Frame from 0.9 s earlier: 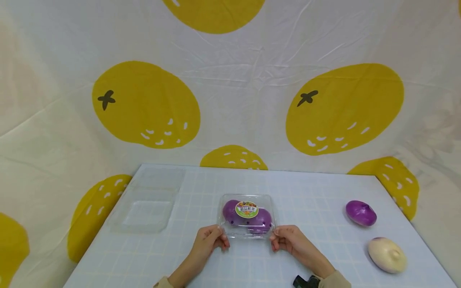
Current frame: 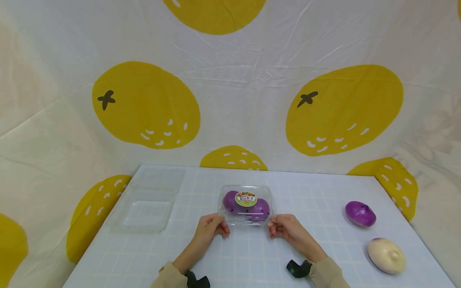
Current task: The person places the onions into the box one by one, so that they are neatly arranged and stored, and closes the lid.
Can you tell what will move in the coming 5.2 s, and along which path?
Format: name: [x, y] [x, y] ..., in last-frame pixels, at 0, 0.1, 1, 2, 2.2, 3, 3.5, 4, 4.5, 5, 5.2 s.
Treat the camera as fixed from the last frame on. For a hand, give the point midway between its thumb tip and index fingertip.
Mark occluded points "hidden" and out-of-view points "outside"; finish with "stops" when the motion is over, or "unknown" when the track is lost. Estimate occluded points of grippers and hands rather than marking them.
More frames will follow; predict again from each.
labeled clear plastic box of purple onions: [246, 206] [246, 204] [245, 190] [244, 179] [244, 177] stops
left hand: [223, 225] [224, 224] [224, 205] [223, 192] [223, 190] [220, 185] stops
right hand: [270, 226] [270, 224] [266, 207] [265, 193] [265, 192] [268, 188] [270, 186] [271, 184] stops

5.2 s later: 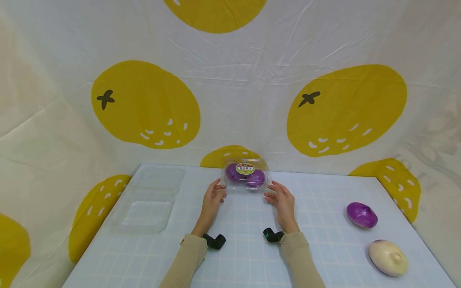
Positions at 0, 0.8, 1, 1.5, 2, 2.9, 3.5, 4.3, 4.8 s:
unlabeled clear plastic clamshell box: [149, 201] [149, 201] [149, 201] [149, 201] [149, 201] [149, 201] [149, 201] [161, 210] [169, 218]
left hand: [221, 186] [207, 180] [202, 175] [177, 169] [131, 182] [103, 210] [108, 217] [120, 230] [129, 241]
right hand: [274, 184] [291, 174] [290, 171] [273, 170] [227, 174] [177, 214] [160, 228] [176, 238] [189, 247]

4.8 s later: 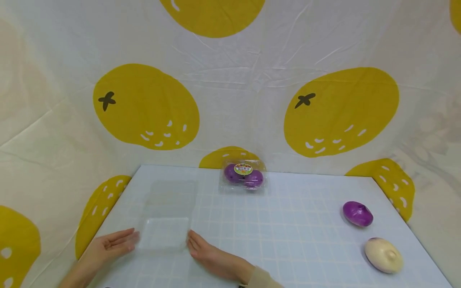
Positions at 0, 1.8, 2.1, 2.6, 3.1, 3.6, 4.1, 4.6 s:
unlabeled clear plastic clamshell box: [169, 217] [224, 243] [231, 242] [237, 240] [241, 239] stops
left hand: [130, 240] [189, 272] [199, 270] [206, 268] [211, 267] [213, 265] [213, 263] [212, 255]
right hand: [189, 245] [262, 279] [272, 271] [278, 267] [282, 264] [284, 262] [285, 262] [292, 248]

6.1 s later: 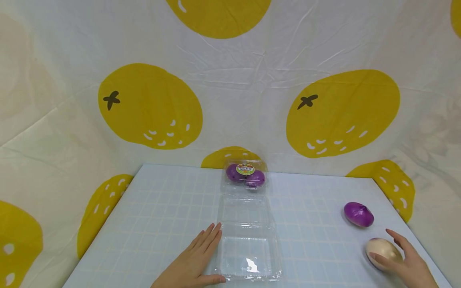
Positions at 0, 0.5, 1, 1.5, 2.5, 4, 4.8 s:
white onion: [385, 254] [384, 254] [382, 250] [376, 244] [351, 225] [285, 214] [249, 239]
right hand: [384, 243] [382, 250] [380, 245] [372, 236] [345, 221] [278, 213] [243, 240]

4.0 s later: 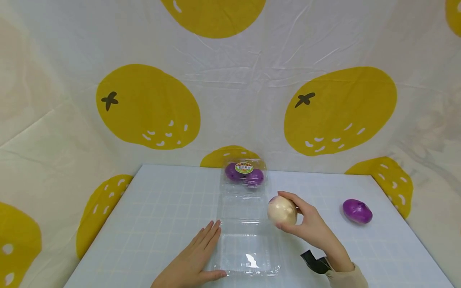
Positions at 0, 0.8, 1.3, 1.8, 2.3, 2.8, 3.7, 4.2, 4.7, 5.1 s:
white onion: [282, 211] [247, 237] [239, 249] [235, 253] [235, 254] [234, 252] [234, 244] stops
right hand: [277, 211] [242, 238] [233, 250] [229, 254] [232, 251] [234, 254] [234, 245] [243, 235] [263, 217] [293, 197]

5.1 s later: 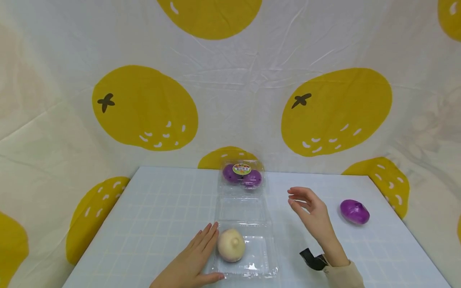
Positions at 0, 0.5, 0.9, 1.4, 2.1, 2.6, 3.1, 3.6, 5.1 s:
purple onion: [354, 211] [354, 211] [354, 211] [354, 211] [356, 210] [357, 210] [359, 206] [352, 201] [303, 216]
right hand: [290, 197] [325, 188] [352, 189] [373, 196] [362, 207] [364, 206] [365, 200] [355, 195] [299, 214]

